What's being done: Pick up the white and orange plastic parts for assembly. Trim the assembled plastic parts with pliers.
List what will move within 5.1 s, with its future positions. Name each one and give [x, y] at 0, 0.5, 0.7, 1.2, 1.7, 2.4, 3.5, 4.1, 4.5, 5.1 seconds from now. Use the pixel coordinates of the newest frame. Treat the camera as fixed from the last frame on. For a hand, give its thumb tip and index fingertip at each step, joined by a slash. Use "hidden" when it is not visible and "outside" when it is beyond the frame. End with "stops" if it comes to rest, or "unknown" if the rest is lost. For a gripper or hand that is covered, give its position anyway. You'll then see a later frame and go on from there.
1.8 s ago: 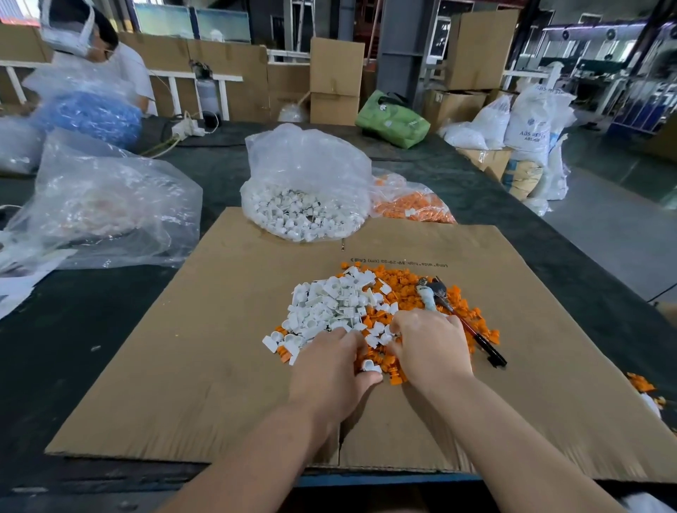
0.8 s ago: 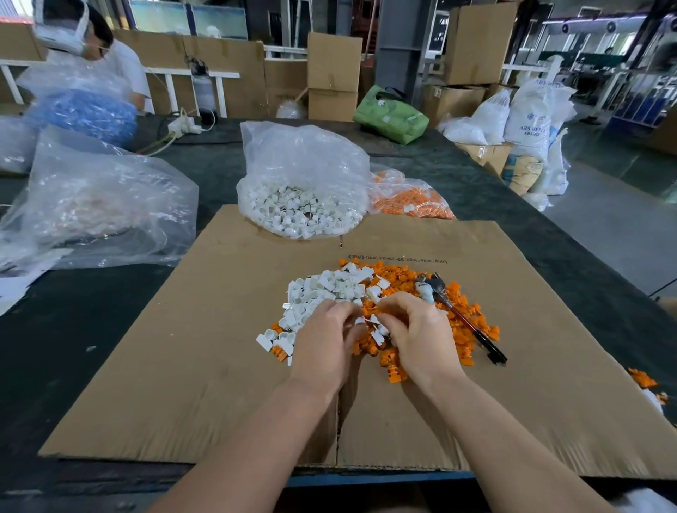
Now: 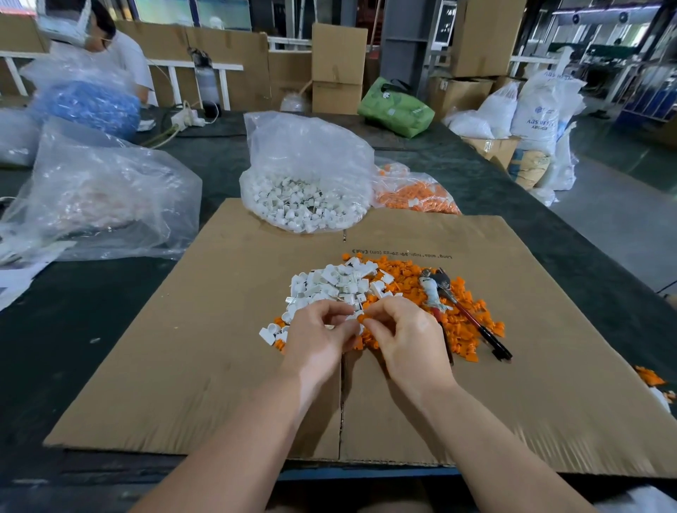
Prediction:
red and black handled pliers: [447, 305] [447, 305] [447, 305] [447, 305] [443, 296] [400, 292] [389, 303] [384, 308] [410, 294] [418, 300]
small white plastic part: [351, 318] [352, 318] [354, 325] [355, 324] [357, 314] [352, 281] [341, 269] [339, 272] [347, 289] [354, 297]
small orange plastic part: [362, 318] [359, 322] [362, 326] [364, 329] hidden hidden hidden hidden [348, 295] [293, 296]
left hand: [357, 324]/[354, 311] [352, 323]/[354, 312] [351, 327]/[353, 315] [364, 330]/[363, 317] [365, 320]/[361, 306] [358, 288]/[351, 279] [340, 280]/[335, 271] [337, 283]/[333, 275] [343, 284]/[340, 268] [359, 294]/[353, 281]
right hand: [367, 317]/[364, 314] [362, 322]/[359, 315] [361, 334]/[357, 304] [368, 331]/[352, 311] [440, 301]/[459, 292] [398, 308]/[407, 320] [389, 332]/[393, 320] [381, 333]/[382, 323] [393, 316]/[421, 287] [362, 305]/[362, 305]

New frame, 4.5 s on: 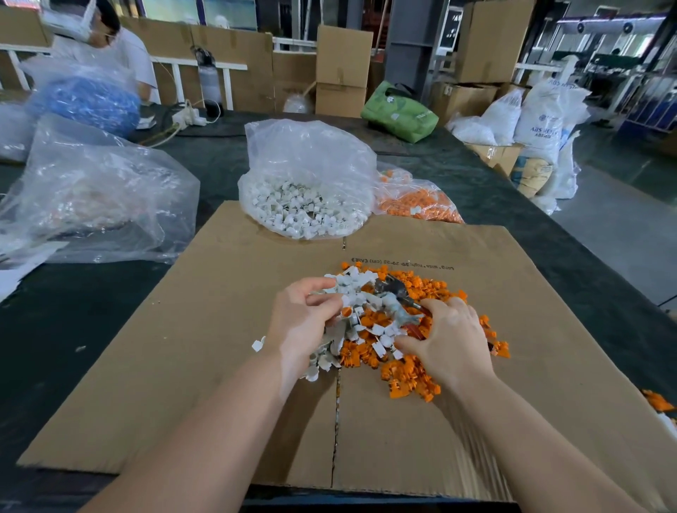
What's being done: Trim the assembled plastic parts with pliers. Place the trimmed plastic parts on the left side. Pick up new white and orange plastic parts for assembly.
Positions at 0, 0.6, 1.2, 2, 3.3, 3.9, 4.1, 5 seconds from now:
small white plastic part: [345, 304] [352, 313] [240, 299] [214, 318] stops
small orange plastic part: [346, 312] [289, 311] [239, 309] [205, 322] stops
small white plastic part: hidden hidden hidden hidden [340, 346] [347, 336] [350, 336] [355, 332]
small orange plastic part: hidden hidden hidden hidden [350, 346] [358, 342] [359, 343] [362, 338]
left hand: [341, 297]/[338, 280] [357, 308]/[352, 294] [234, 298]/[244, 287] [339, 351]/[337, 343] [344, 343]/[348, 346] [342, 341]/[350, 341] [349, 341]/[354, 342] [347, 336]/[357, 328]
right hand: [392, 331]/[422, 300] [360, 320]/[360, 320] [368, 334]/[363, 334] [347, 346]/[342, 338] [351, 347]/[353, 344] [368, 340]/[362, 337] [368, 342]/[365, 341] [365, 342]/[359, 321]

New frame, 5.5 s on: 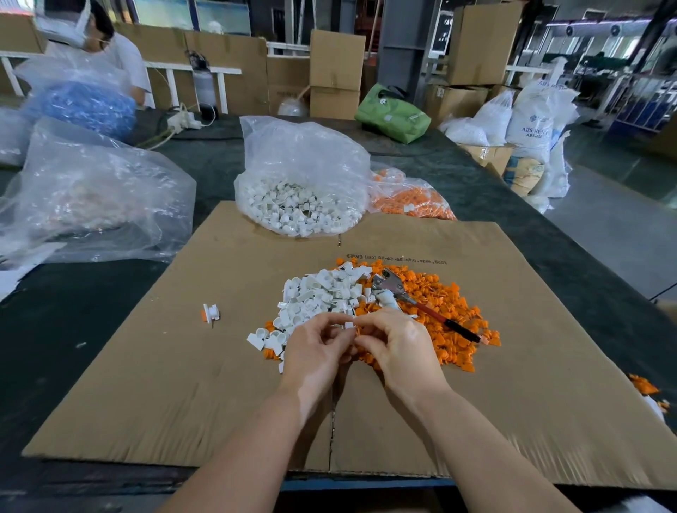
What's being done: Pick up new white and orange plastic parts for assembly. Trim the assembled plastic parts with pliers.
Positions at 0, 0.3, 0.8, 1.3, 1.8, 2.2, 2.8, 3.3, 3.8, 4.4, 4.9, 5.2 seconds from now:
red and black handled pliers: [413, 306] [413, 306] [413, 306] [413, 306] [413, 306] [406, 306] [410, 293] [389, 304] [391, 292] [395, 295] [387, 301] [387, 301]
small white plastic part: [348, 325] [349, 326] [350, 325] [349, 326] [348, 323] [343, 316] [341, 293] [347, 265] [344, 263] [346, 264] [341, 264] [341, 265]
left hand: [352, 329]/[359, 322] [354, 328]/[360, 322] [355, 330]/[359, 321] [350, 330]/[358, 320] [355, 330]/[356, 318] [349, 321]/[350, 309] [351, 296]/[347, 289] [348, 278]/[345, 273] [352, 266]/[349, 261] [353, 267]/[346, 262] [346, 270]/[342, 265] [346, 274]/[343, 268]
right hand: [358, 333]/[350, 317] [359, 334]/[350, 317] [364, 335]/[356, 318] [363, 335]/[358, 320] [357, 333]/[347, 314] [396, 318]/[420, 308] [404, 293]/[423, 301] [383, 299]/[379, 317] [387, 316]/[388, 304] [386, 321]/[386, 311] [380, 326]/[369, 300] [377, 320]/[376, 317]

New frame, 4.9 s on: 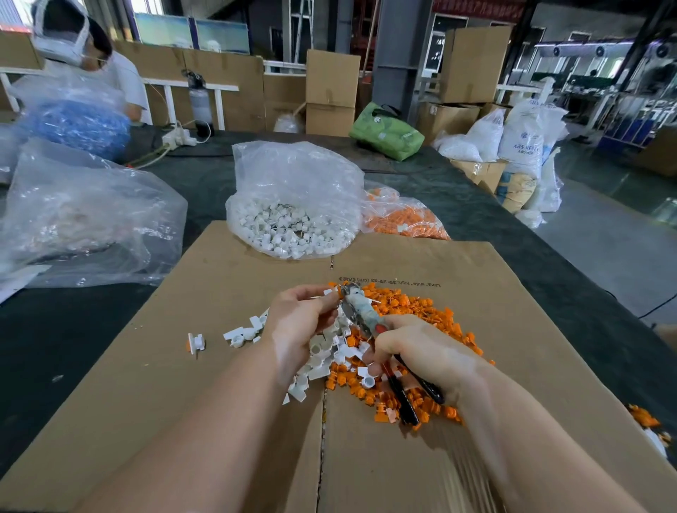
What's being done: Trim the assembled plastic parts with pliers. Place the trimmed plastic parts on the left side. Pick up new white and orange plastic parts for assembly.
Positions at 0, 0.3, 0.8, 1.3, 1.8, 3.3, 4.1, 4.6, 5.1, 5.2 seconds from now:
red and black handled pliers: [379, 332] [379, 334] [379, 340] [397, 329] [414, 336] stops
small white plastic part: [331, 293] [331, 294] [335, 302] [346, 316] [354, 334] [202, 344] [206, 340] stops
left hand: [337, 297]/[333, 293] [337, 301]/[334, 296] [340, 307]/[336, 302] [338, 316]/[351, 306] [353, 328]/[363, 325] [209, 342]/[217, 335] [328, 353]/[330, 340] [317, 341]/[328, 333] [340, 364]/[342, 350] [344, 365]/[342, 351]
right hand: [371, 359]/[360, 329] [368, 353]/[367, 350] [374, 350]/[375, 353] [379, 338]/[407, 315] [362, 342]/[357, 334] [368, 352]/[359, 346] [351, 377]/[357, 362] [364, 355]/[361, 354] [363, 355]/[358, 349] [362, 353]/[358, 348]

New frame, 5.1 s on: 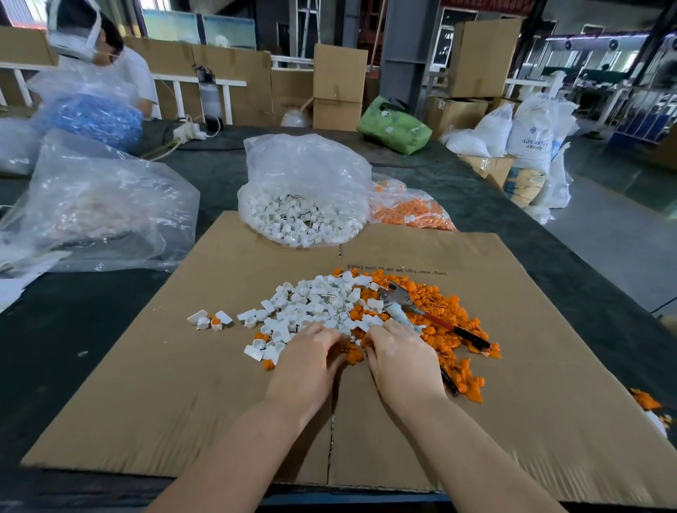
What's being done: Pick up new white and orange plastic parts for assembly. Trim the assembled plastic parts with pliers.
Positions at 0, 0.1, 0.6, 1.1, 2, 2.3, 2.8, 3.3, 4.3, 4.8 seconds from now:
red and black handled pliers: [419, 318] [419, 318] [419, 318] [419, 318] [419, 318] [419, 318] [419, 318] [419, 318] [413, 316] [384, 318]
small white plastic part: hidden hidden hidden [336, 336] [347, 320] [349, 323] [348, 322] [351, 325] [348, 311] [337, 292]
small orange plastic part: hidden hidden hidden [355, 344] [361, 327] [359, 332] [357, 329] [360, 332] hidden hidden
left hand: [349, 344]/[351, 331] [353, 344]/[351, 331] [336, 331]/[347, 320] [345, 334]/[348, 318] [349, 329]/[349, 321] [352, 333]/[350, 328] [349, 328]/[350, 325] [353, 331]/[353, 326] [355, 318]/[349, 313] [343, 296]/[337, 296]
right hand: [371, 336]/[366, 330] [370, 334]/[366, 330] [352, 347]/[351, 346] [361, 334]/[356, 331] [364, 323]/[365, 327] [364, 326]/[366, 333] [355, 335]/[360, 327] [361, 333]/[353, 316] [411, 323]/[430, 320] [381, 313]/[385, 338]

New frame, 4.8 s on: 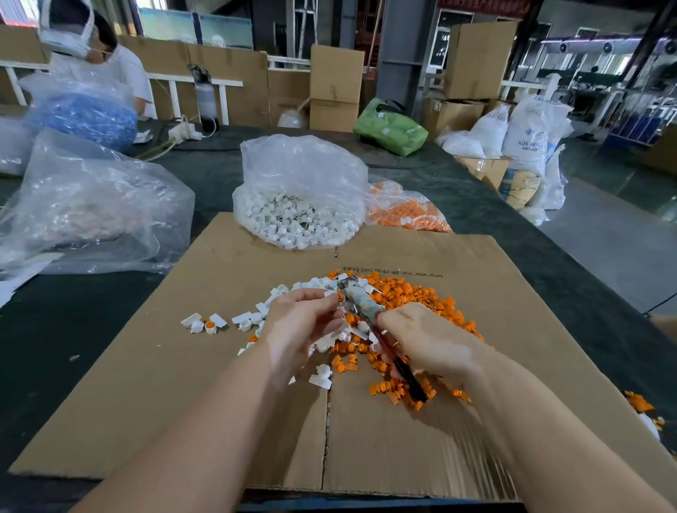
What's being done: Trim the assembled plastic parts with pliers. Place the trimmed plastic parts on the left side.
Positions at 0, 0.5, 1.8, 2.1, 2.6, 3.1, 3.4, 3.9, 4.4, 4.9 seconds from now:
red and black handled pliers: [379, 322] [378, 328] [405, 317] [399, 324] [416, 324] stops
small white plastic part: [332, 295] [324, 296] [325, 303] [333, 311] [344, 322] [346, 327] [345, 336] [337, 326] [257, 297] hidden
small orange plastic part: hidden hidden [328, 311] [336, 319] hidden hidden hidden [338, 334] [259, 303] hidden
left hand: [338, 300]/[333, 299] [329, 302]/[323, 300] [320, 307]/[328, 299] [326, 312]/[338, 294] [359, 341]/[366, 309] [357, 343]/[364, 317] [352, 340]/[362, 316] [343, 341]/[348, 314] [266, 304]/[268, 284] [221, 315]/[225, 293]
right hand: [376, 316]/[380, 342] [375, 354]/[373, 355] [390, 329]/[416, 308] [383, 331]/[406, 298] [357, 325]/[353, 328] [358, 331]/[352, 329] [353, 334]/[351, 335] [356, 330]/[354, 322] [358, 338]/[353, 333] [349, 348]/[339, 342]

